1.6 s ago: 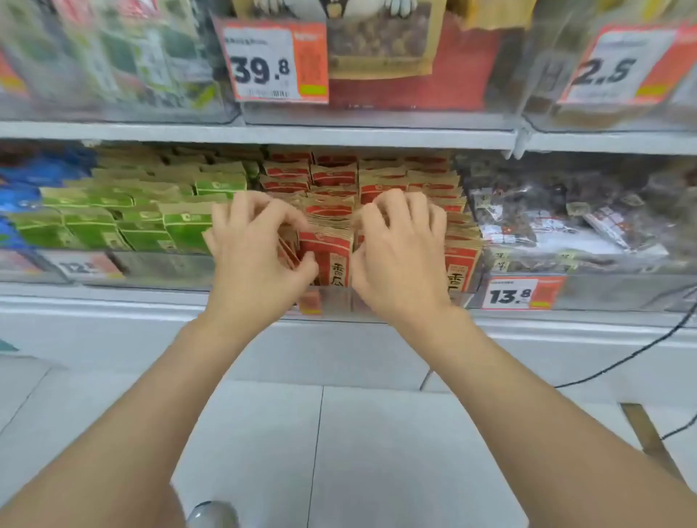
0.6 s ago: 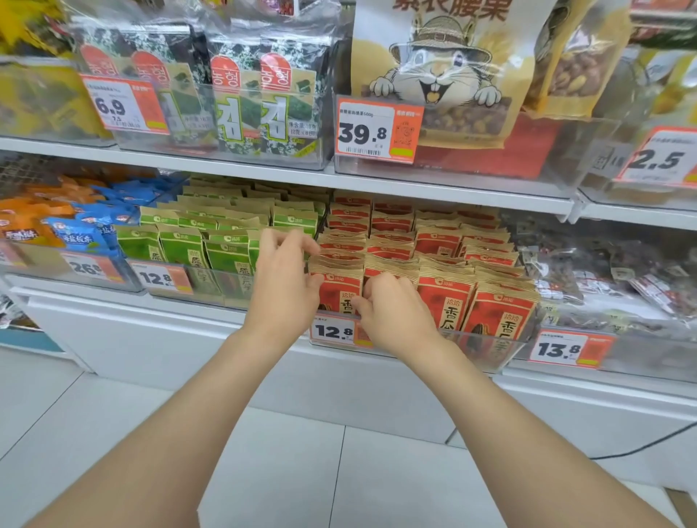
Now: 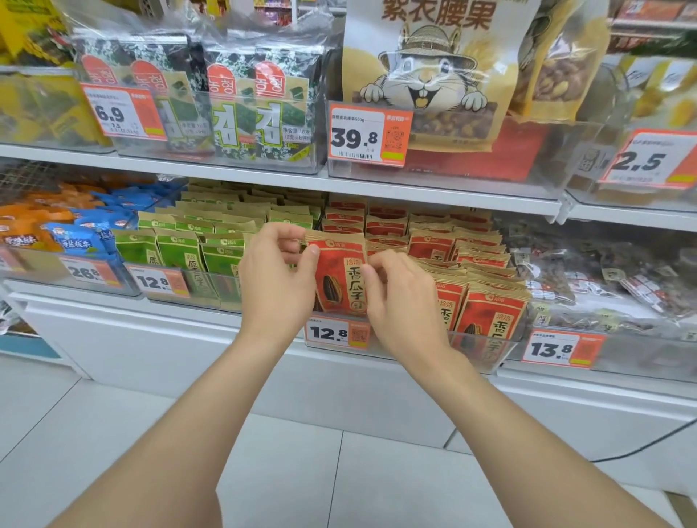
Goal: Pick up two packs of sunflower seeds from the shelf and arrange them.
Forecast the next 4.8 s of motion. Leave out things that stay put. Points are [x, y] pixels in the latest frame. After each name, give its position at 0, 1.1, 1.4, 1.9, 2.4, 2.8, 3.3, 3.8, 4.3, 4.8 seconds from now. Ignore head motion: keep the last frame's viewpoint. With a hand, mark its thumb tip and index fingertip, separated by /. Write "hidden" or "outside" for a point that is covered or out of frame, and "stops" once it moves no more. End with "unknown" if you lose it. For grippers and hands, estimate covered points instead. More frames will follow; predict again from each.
red sunflower seed packet: [339, 275] [392, 319] [391, 330] [383, 331] [381, 298] [401, 273] [396, 263] [395, 261] [369, 282] [378, 319]
left hand: [314, 242]/[304, 234] [357, 253]/[387, 266] [362, 253]/[384, 272] [365, 263]/[378, 272] [358, 263]/[365, 275] [386, 281]/[373, 301] [375, 285]/[392, 297] [370, 287]/[379, 313] [372, 274]/[364, 259] [351, 279]/[368, 298]
right hand: [368, 264]/[366, 270] [426, 282]/[417, 269] [369, 274]/[390, 272] [385, 278]/[368, 287] [367, 295]/[388, 277] [396, 271]/[398, 297] [394, 284]/[395, 301] [387, 306]/[392, 303] [349, 357]/[392, 318] [398, 282]/[396, 275]

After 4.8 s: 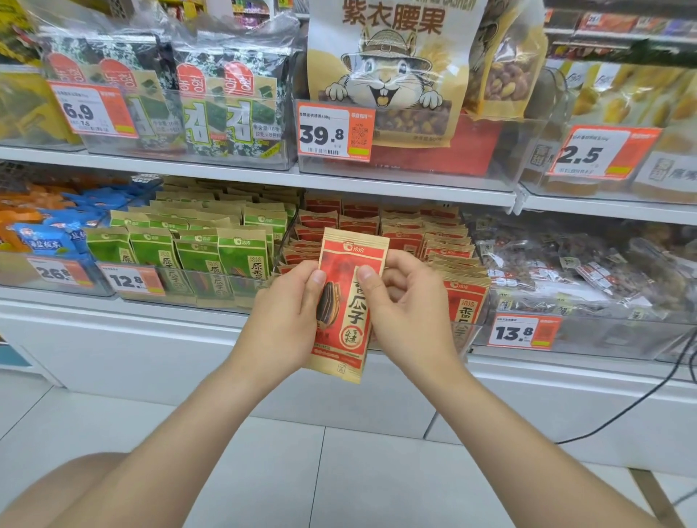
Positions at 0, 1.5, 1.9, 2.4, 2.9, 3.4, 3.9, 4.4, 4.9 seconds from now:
red sunflower seed packet: [345, 305] [338, 324] [337, 314] [346, 271] [342, 269] [337, 269] [378, 267] [323, 315] [325, 319]
left hand: [319, 267]/[336, 286] [313, 255]/[329, 274] [324, 256]/[329, 283] [336, 279]/[322, 316] [334, 272]/[335, 311] [323, 265]/[338, 293] [332, 308]/[342, 308] [298, 270]/[327, 275] [346, 290]/[317, 280]
right hand: [363, 268]/[361, 263] [324, 282]/[338, 285] [343, 274]/[336, 304] [352, 264]/[350, 298] [346, 280]/[349, 294] [344, 285]/[351, 283] [358, 263]/[388, 247] [342, 276]/[333, 280] [359, 279]/[340, 303]

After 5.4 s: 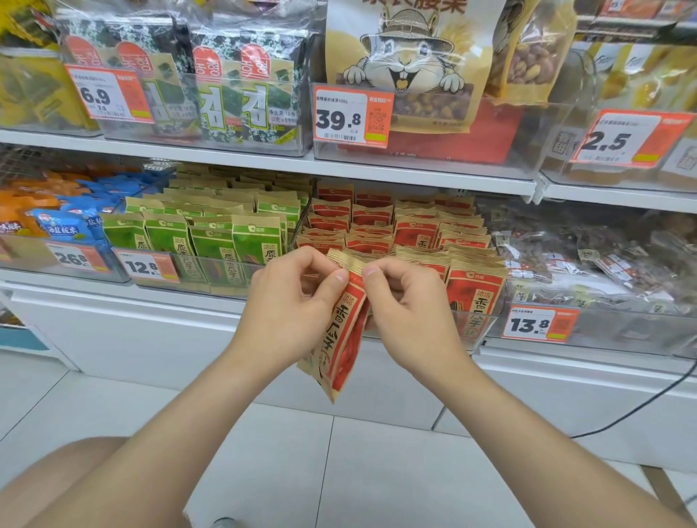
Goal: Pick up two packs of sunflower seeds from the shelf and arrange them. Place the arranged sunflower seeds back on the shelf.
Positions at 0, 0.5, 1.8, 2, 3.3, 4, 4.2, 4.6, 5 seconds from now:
red sunflower seed packet: [340, 323] [318, 335] [319, 259] [314, 271] [321, 274] [319, 281] [318, 278] [323, 276] hidden
red sunflower seed packet: hidden hidden hidden hidden hidden [323, 228] [338, 205] [369, 253] [332, 302]
left hand: [344, 270]/[341, 280] [330, 305]/[331, 284] [294, 226]/[305, 229] [280, 225]/[307, 221] [305, 256]/[316, 245] [310, 266]/[316, 262] [316, 265]/[317, 258] [302, 247]/[318, 243] [323, 233]/[320, 230]
right hand: [370, 266]/[351, 286] [353, 281]/[362, 251] [331, 253]/[339, 230] [332, 250]/[337, 242] [341, 252]/[345, 234] [352, 212]/[356, 210] [377, 190]/[382, 183] [398, 202]/[402, 187] [372, 242]/[368, 245]

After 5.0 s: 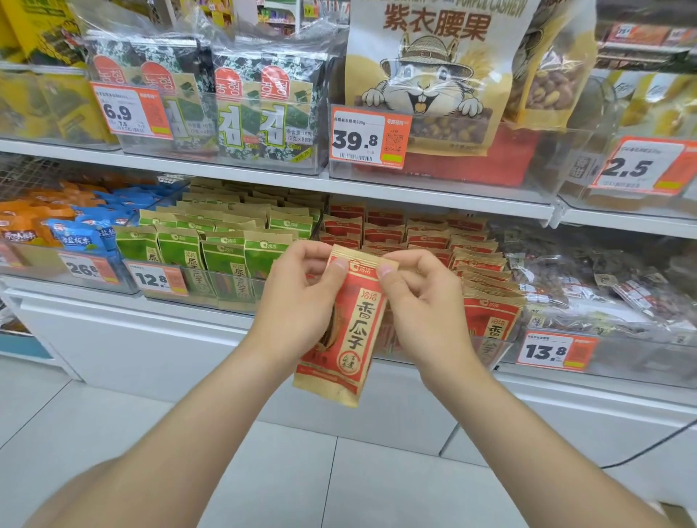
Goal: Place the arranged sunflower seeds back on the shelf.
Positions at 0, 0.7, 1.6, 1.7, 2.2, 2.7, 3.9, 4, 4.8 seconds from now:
red sunflower seed packet: [345, 324] [354, 329] [344, 296] [355, 274] [383, 240] [372, 239] [350, 307] [353, 308] [368, 317]
left hand: [338, 254]/[335, 250] [394, 264]/[366, 273] [325, 230]/[338, 251] [353, 240]/[351, 265] [364, 264]/[368, 289] [334, 245]/[346, 264] [316, 248]/[349, 252] [318, 249]/[353, 256] [359, 268]/[368, 265]
right hand: [387, 264]/[384, 267] [385, 263]/[364, 267] [340, 308]/[349, 291] [356, 280]/[368, 277] [382, 262]/[372, 282] [369, 273]/[365, 293] [383, 271]/[372, 269] [386, 273]/[375, 272] [373, 267]/[370, 272]

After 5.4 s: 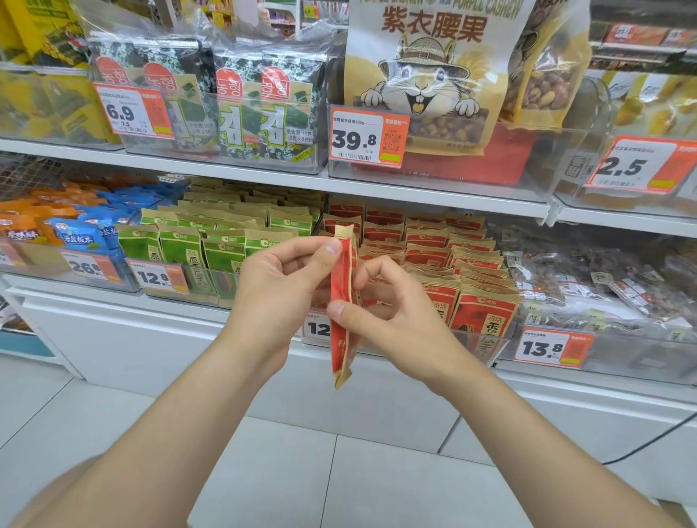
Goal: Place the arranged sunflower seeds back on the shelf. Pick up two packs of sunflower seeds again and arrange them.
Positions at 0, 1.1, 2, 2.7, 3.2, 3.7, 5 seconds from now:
red sunflower seed packet: [343, 305] [367, 251] [392, 230] [347, 262] [325, 273] [329, 271] hidden
left hand: [333, 247]/[339, 247] [372, 300]/[348, 289] [307, 285]/[314, 261] [319, 297]/[306, 293] [305, 285]/[312, 285] [317, 286]/[326, 266] [326, 227]/[330, 223]
right hand: [336, 308]/[363, 295] [363, 271]/[397, 245] [408, 240]/[430, 235] [370, 260]/[377, 252] [345, 272]/[339, 264] [351, 261]/[335, 248] [384, 246]/[387, 238]

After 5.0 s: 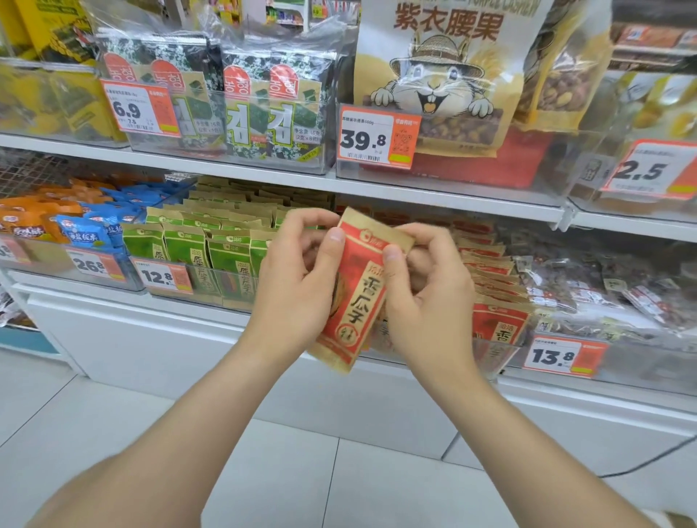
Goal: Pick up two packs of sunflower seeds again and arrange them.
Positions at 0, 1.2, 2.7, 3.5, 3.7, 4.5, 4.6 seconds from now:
red sunflower seed packet: [357, 290] [356, 320] [368, 244] [361, 318] [363, 320] [360, 325] [360, 325]
left hand: [334, 229]/[338, 224] [354, 247]/[362, 276] [366, 252]/[361, 249] [379, 273]/[353, 238] [378, 274]/[354, 237] [355, 264]/[358, 265] [359, 264]/[366, 266]
right hand: [394, 249]/[397, 240] [383, 269]/[370, 260] [357, 291]/[380, 297] [390, 279]/[377, 284] [388, 278]/[373, 287] [386, 271]/[368, 287] [382, 274]/[366, 284]

